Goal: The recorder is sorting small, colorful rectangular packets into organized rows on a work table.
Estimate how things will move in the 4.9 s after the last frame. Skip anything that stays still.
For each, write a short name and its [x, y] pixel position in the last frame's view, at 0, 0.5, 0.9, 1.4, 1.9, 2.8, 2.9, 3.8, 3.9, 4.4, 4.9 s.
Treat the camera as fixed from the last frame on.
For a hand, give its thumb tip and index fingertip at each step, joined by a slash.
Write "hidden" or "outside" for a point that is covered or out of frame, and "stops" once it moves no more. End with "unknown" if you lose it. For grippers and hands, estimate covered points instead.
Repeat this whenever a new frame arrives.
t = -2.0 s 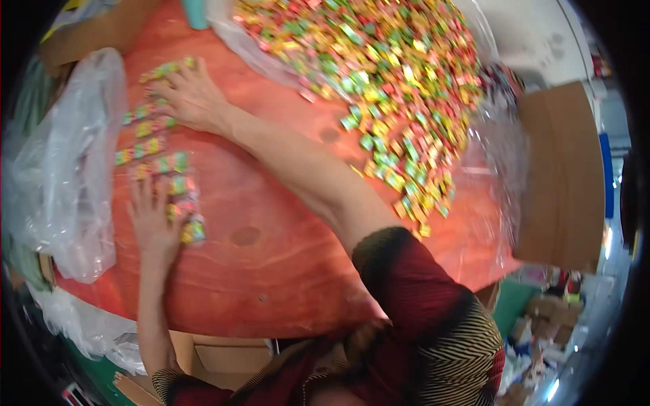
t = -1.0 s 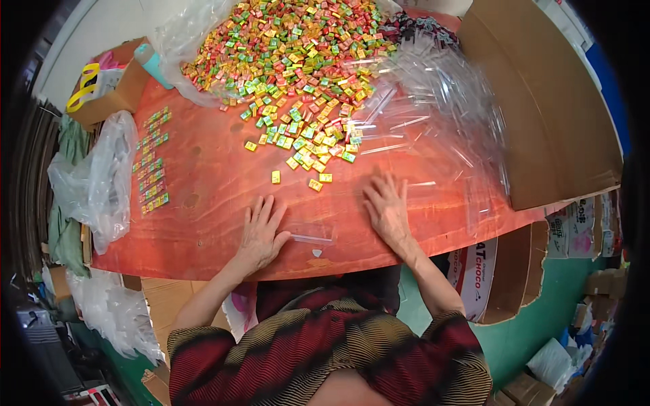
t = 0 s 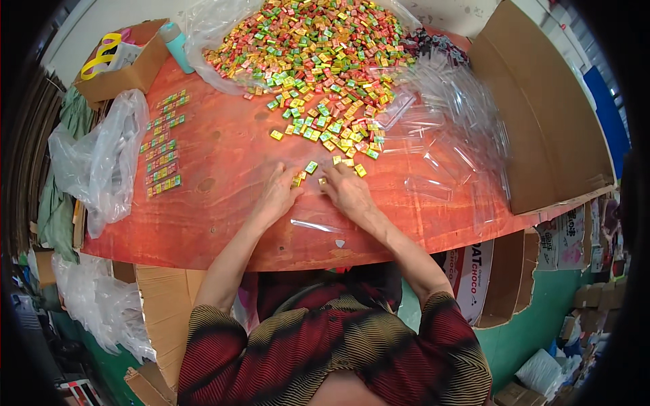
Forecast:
small yellow packet: [302, 176] [297, 174] [300, 172] [307, 177] hidden hidden hidden hidden hidden hidden [316, 176]
small green packet: [311, 167] [313, 168] [311, 174] [316, 176] [327, 180] hidden hidden hidden hidden hidden [322, 176]
small yellow packet: hidden hidden hidden [325, 178] [335, 180] [340, 176] [338, 178] [339, 177] [339, 176] [335, 177] [331, 177]
small yellow packet: hidden hidden hidden [358, 177] [348, 179] [349, 176] [348, 177] [348, 177] [348, 177] [340, 180] [339, 178]
left hand: [301, 191]/[301, 169] [297, 183]/[292, 172] [301, 184]/[299, 167] [317, 190]/[316, 168] [333, 190]/[333, 172] [337, 186]/[340, 170] [336, 187]/[339, 171] [335, 187]/[338, 172] [336, 186]/[339, 169] [332, 191]/[333, 174] [320, 190]/[321, 170]
right hand: [329, 186]/[328, 173] [328, 171]/[326, 166] [320, 181]/[323, 172] [356, 174]/[359, 164] [358, 178]/[354, 167] [368, 179]/[361, 165] [370, 180]/[367, 166] [366, 188]/[364, 171] [365, 188]/[362, 171] [353, 186]/[346, 171] [376, 139]/[378, 134]

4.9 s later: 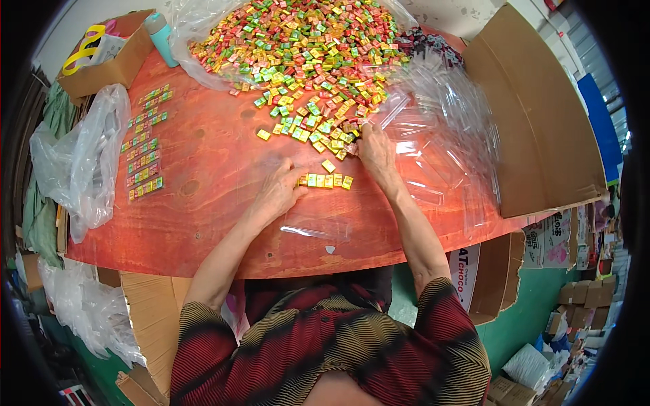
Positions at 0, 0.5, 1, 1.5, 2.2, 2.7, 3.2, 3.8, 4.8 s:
small yellow packet: [304, 180] [298, 180] [302, 179] [290, 179] [291, 182] hidden hidden hidden hidden
left hand: [307, 193]/[308, 172] [303, 189]/[302, 173] [300, 189]/[298, 173] [289, 189]/[288, 174] [303, 193]/[302, 171] [318, 191]/[319, 170] [322, 192]/[321, 174] [317, 192]/[316, 174] [313, 195]/[316, 169]
right hand: [365, 140]/[367, 134] [370, 139]/[369, 135] [363, 138]/[366, 132] [308, 180]/[311, 174] [355, 144]/[360, 139] [336, 183]/[330, 156] [344, 186]/[334, 162] [346, 186]/[339, 166] [356, 195]/[357, 171]

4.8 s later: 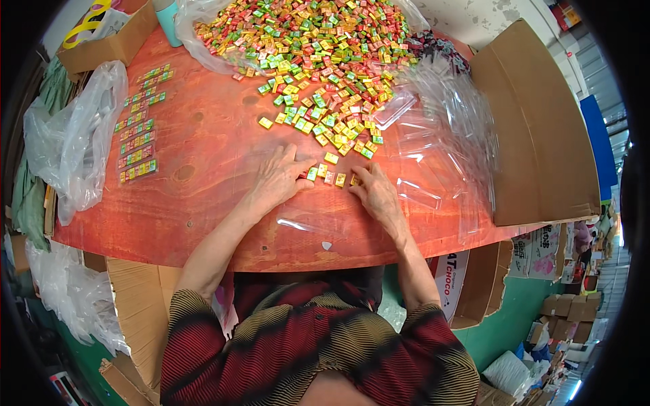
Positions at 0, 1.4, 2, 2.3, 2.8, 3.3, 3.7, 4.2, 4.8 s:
clear plastic tray: [311, 221] [311, 221] [312, 219] [258, 206] [209, 184] [206, 180] stops
clear plastic tray: [420, 195] [420, 195] [420, 195] [420, 195] [347, 216] [318, 224] stops
small green packet: [312, 174] [312, 178] [311, 218] [284, 209] [243, 194] [205, 180] stops
small yellow packet: [322, 171] [319, 180] [320, 220] [293, 210] [251, 194] [213, 179] stops
small red packet: [304, 174] [302, 175] [302, 216] [276, 208] [235, 195] [197, 182] stops
left hand: [310, 189]/[316, 162] [301, 186]/[307, 169] [299, 241]/[296, 214] [282, 238]/[277, 203] [237, 196]/[230, 170] [321, 161]/[317, 136] [298, 184]/[301, 166] [303, 189]/[297, 176] [281, 173]/[280, 161]
right hand: [354, 191]/[357, 167] [326, 190]/[321, 172] [326, 250]/[335, 221] [314, 232]/[318, 200] [340, 231]/[341, 215] [346, 164]/[352, 144] [341, 184]/[334, 169] [315, 179]/[318, 168] [298, 145]/[298, 143]

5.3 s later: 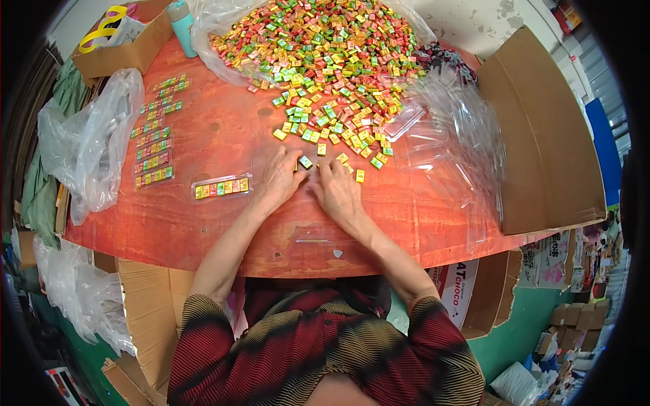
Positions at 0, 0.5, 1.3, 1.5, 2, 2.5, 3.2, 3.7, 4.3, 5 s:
small yellow packet: hidden hidden [336, 185] [339, 184] [336, 186] [329, 179] [327, 180] [324, 179] [313, 181] [334, 186]
left hand: [303, 171]/[302, 155] [327, 181]/[328, 164] [329, 195]/[332, 178] [336, 195]/[337, 176] [333, 196]/[334, 184] [327, 187]/[327, 173] [325, 189]/[325, 175] [321, 189]/[323, 174] [311, 190]/[311, 175] [331, 196]/[333, 180]
right hand: [320, 180]/[324, 166] [334, 182]/[336, 172] [345, 176]/[348, 167] [352, 149]/[357, 144] [369, 124]/[372, 126] [371, 131]/[370, 126] [350, 175]/[346, 163] [361, 181]/[357, 173] [347, 189]/[343, 170] [353, 198]/[354, 179]

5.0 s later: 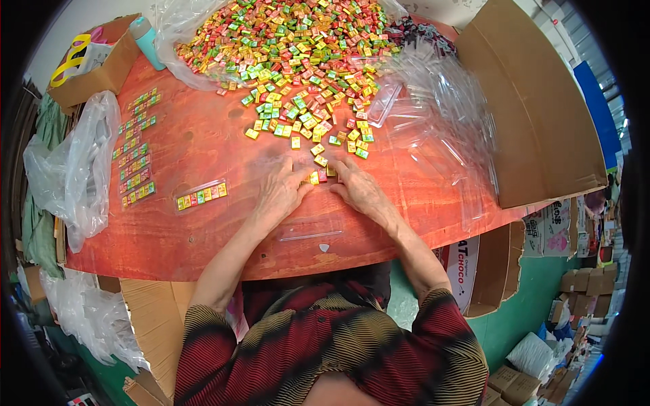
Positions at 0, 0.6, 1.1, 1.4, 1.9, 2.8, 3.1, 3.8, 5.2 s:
clear plastic tray: [310, 228] [310, 228] [310, 228] [310, 228] [308, 228] [190, 227] [197, 226] stops
small yellow packet: [314, 178] [313, 179] [313, 186] [314, 187] [311, 227] hidden hidden hidden hidden
small red packet: [322, 176] [321, 178] [321, 186] [321, 187] [319, 227] hidden hidden hidden hidden
left hand: [312, 189]/[312, 172] [303, 193]/[306, 170] [301, 196]/[304, 177] [306, 198]/[303, 182] [308, 252]/[298, 228] [235, 221]/[224, 197] [248, 92]/[237, 77] [288, 33]/[275, 30] [322, 169]/[323, 147]
right hand: [336, 188]/[333, 168] [336, 187]/[329, 170] [330, 194]/[327, 179] [330, 197]/[325, 182] [327, 261]/[334, 227] [317, 158]/[320, 135] [342, 56]/[349, 45] [313, 27]/[320, 18] [388, 153]/[378, 142]

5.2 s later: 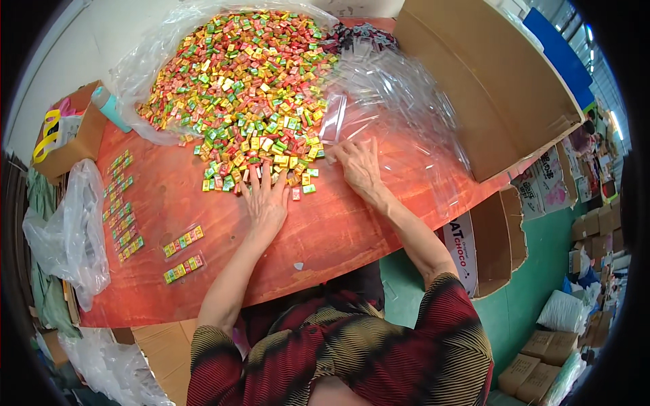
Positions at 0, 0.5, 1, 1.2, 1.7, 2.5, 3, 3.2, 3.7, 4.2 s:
clear plastic tray: [340, 152] [279, 242] [290, 263] stops
left hand: [288, 192]/[283, 172] [281, 249]/[276, 231] [272, 225]/[265, 211] [268, 201]/[265, 188] [270, 218]/[266, 214] [248, 222]/[243, 212] [262, 213]/[257, 198] [265, 214]/[260, 203] [262, 214]/[255, 197] [271, 214]/[268, 197]
right hand: [347, 160]/[335, 153] [295, 247]/[286, 237] [289, 196]/[284, 191] [283, 201]/[276, 194] [271, 208]/[272, 196] [250, 193]/[252, 186] [280, 189]/[276, 183] [280, 190]/[276, 181] [278, 204]/[276, 188] [288, 209]/[289, 196]

